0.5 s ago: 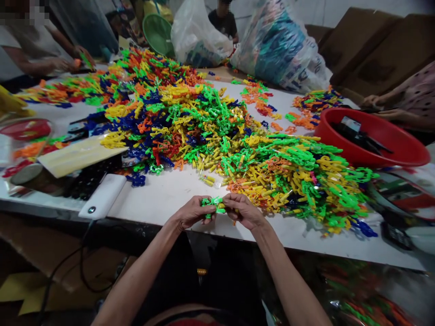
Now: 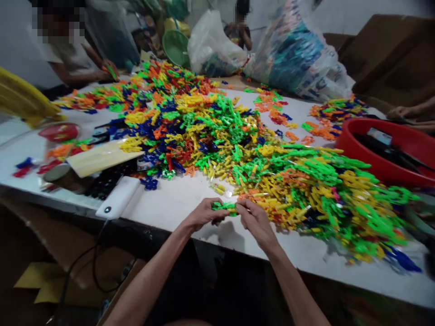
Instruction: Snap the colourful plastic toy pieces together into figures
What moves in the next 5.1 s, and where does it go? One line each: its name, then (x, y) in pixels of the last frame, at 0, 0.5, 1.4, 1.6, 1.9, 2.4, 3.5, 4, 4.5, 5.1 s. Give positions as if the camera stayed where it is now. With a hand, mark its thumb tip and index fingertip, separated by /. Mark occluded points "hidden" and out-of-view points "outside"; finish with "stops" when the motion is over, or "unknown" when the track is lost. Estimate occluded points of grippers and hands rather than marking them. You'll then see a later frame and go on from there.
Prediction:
blue plastic toy figure: hidden hidden (206, 200) (206, 200) (210, 206) (251, 184) (257, 190) stops
small yellow plastic peg: hidden (226, 197) (215, 203) (218, 203) (219, 208) (260, 186) hidden hidden hidden hidden
orange plastic toy figure: hidden hidden hidden hidden hidden hidden (203, 193) (208, 200) (211, 200) (238, 186)
small yellow plastic peg: hidden hidden hidden hidden hidden hidden (224, 196) (217, 202) (218, 203) hidden
small yellow plastic peg: hidden hidden hidden hidden hidden hidden (231, 210) (230, 221) (231, 226) (221, 212)
left hand: (233, 212)/(227, 213) (182, 175)/(189, 172) (209, 197)/(204, 196) (209, 197)/(204, 197) (212, 201)/(209, 201) (213, 187)/(211, 184) (208, 191)/(205, 191) (209, 194)/(206, 195) (214, 193)/(210, 197) (218, 176)/(217, 178)
right hand: (236, 204)/(236, 210) (229, 198)/(227, 195) (222, 203)/(221, 207) (223, 204)/(222, 208) (223, 204)/(229, 215) (259, 184)/(260, 187) (225, 190)/(227, 195) (219, 198)/(220, 201) (222, 198)/(222, 197) (251, 180)/(254, 176)

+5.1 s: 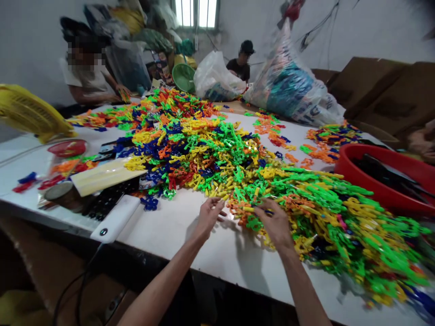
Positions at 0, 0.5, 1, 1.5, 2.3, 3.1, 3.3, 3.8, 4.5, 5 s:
black perforated plastic tray: hidden hidden hidden hidden hidden (94, 214) (105, 205) (106, 204) (192, 238) (203, 246)
small yellow plastic peg: (224, 238) (217, 227) (223, 233) (231, 239) (232, 265) hidden hidden hidden hidden hidden
yellow plastic toy figure: hidden hidden (190, 195) (195, 212) (198, 233) (202, 223) (201, 224) (209, 217) (211, 209) (210, 208)
left hand: (222, 199)/(221, 200) (197, 184)/(200, 175) (187, 199)/(185, 190) (199, 214)/(195, 212) (207, 233)/(203, 232) (144, 217)/(146, 212) (110, 209)/(113, 206) (120, 204)/(107, 198) (199, 245)/(189, 235) (196, 237)/(196, 232)
right hand: (256, 205)/(259, 199) (207, 205)/(207, 207) (213, 197)/(211, 199) (209, 216)/(211, 217) (210, 235)/(213, 227) (205, 232)/(206, 224) (201, 230)/(204, 227) (209, 227)/(209, 226) (219, 210)/(217, 208) (224, 216)/(220, 213)

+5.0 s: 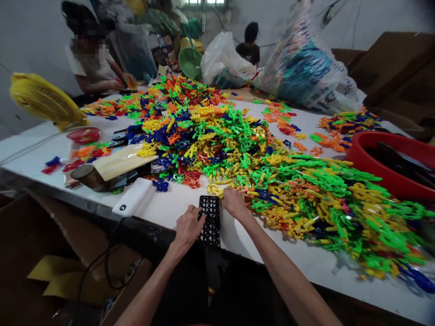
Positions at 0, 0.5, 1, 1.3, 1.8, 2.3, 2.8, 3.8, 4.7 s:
black perforated plastic tray: (209, 220) (220, 227) (213, 228) (228, 229) (222, 224) (221, 226) (226, 227) (230, 232) (226, 223)
blue plastic toy figure: (265, 195) (265, 195) (265, 195) (265, 195) (265, 195) (265, 195) (261, 194) (251, 193) (210, 192)
yellow plastic toy figure: (216, 190) (219, 191) (212, 195) (202, 204) (203, 197) (204, 199) (200, 202) (204, 203) (198, 205)
orange plastic toy figure: hidden hidden hidden hidden (244, 192) (219, 194) (208, 194) hidden hidden
left hand: (203, 213)/(203, 210) (208, 216)/(206, 206) (202, 218)/(202, 210) (196, 217)/(200, 211) (210, 199)/(211, 190) (211, 197)/(215, 193) (212, 200)/(208, 185) (216, 197)/(221, 192) (208, 197)/(210, 187)
right hand: (229, 197)/(225, 195) (218, 205)/(219, 194) (205, 208)/(210, 198) (202, 213)/(202, 202) (258, 195)/(253, 196) (210, 203)/(214, 195) (249, 202)/(246, 191) (242, 203)/(245, 192) (236, 203)/(230, 192)

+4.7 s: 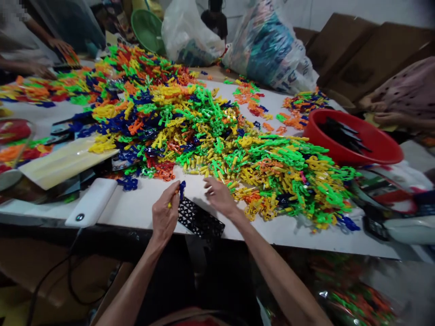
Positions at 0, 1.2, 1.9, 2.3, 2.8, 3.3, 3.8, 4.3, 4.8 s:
black perforated plastic tray: (199, 219) (201, 222) (192, 216) (194, 215) (189, 217) (190, 215) (198, 211) (198, 206) (197, 204)
blue plastic toy figure: (182, 188) (177, 195) (169, 197) (171, 194) hidden hidden hidden hidden hidden
green plastic toy figure: hidden (183, 192) (173, 193) (174, 193) (173, 193) (172, 193) (174, 199) (171, 194) (167, 190)
orange plastic toy figure: hidden (217, 188) (195, 195) (180, 194) (180, 193) (196, 193) (181, 208) (172, 206) (170, 209)
right hand: (211, 193)/(204, 183) (183, 202)/(180, 195) (203, 202)/(203, 195) (182, 208)/(183, 193) (186, 196)/(188, 194) (185, 204)/(188, 201) (179, 209)/(178, 210) (177, 207)/(175, 206) (177, 204)/(176, 204)

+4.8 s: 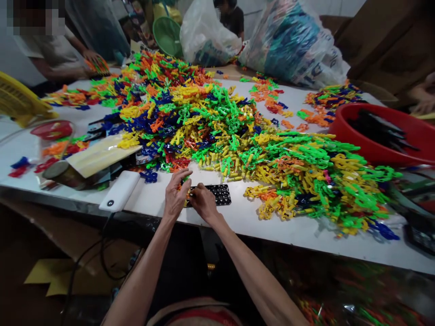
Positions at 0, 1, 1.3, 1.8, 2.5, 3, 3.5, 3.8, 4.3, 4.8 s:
black perforated plastic tray: (213, 195) (207, 195) (204, 196) (209, 194) (210, 192) (212, 190) (207, 191) (214, 188) (208, 189) (211, 190)
green plastic toy figure: (185, 180) (188, 176) (188, 177) (189, 178) (189, 179) (190, 170) stops
green plastic toy figure: hidden (223, 165) (220, 172) (210, 185) (195, 203) (188, 189) (192, 197) hidden hidden hidden
yellow plastic toy figure: hidden hidden hidden hidden (262, 201) (272, 202) (230, 184) (202, 188) (198, 190) (197, 191)
yellow plastic toy figure: hidden hidden hidden (255, 190) (255, 190) (255, 190) (255, 190) (255, 190) (255, 190) (241, 178)
right hand: (193, 195)/(191, 196) (225, 175)/(227, 175) (213, 184)/(215, 183) unknown

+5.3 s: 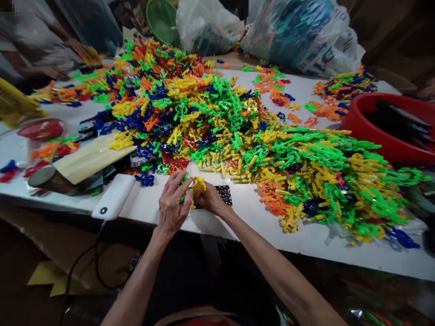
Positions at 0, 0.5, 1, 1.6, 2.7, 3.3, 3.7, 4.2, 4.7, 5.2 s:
black perforated plastic tray: (217, 196) (210, 201) (211, 203) (210, 205) (218, 202) (217, 205) (220, 207) (215, 204) (211, 203) (228, 202)
yellow plastic toy figure: (198, 187) (186, 199) (187, 199) (184, 200) hidden hidden hidden hidden hidden hidden
orange plastic toy figure: hidden hidden hidden (229, 177) (199, 181) (201, 191) hidden hidden hidden (183, 185)
yellow plastic toy figure: (292, 218) (292, 218) (292, 218) (292, 218) (292, 218) (238, 185) (208, 202) (199, 201) hidden hidden
small yellow plastic peg: hidden hidden hidden hidden hidden hidden hidden hidden (230, 195) (260, 196)
left hand: (191, 192)/(195, 178) (192, 191)/(196, 184) (192, 190)/(195, 187) (190, 191)/(195, 188) (198, 187)/(201, 172) (199, 188)/(203, 178) (198, 188)/(203, 179) (201, 192)/(202, 178) (193, 192)/(199, 181) (224, 194)/(227, 180)
right hand: (195, 196)/(194, 191) (263, 186)/(254, 181) (289, 190)/(282, 192) (223, 195)/(223, 192) (317, 213)/(301, 203) (230, 205)/(232, 203) (199, 209)/(199, 205) (246, 210)/(241, 202) (225, 202)/(229, 201) (251, 200)/(258, 201)

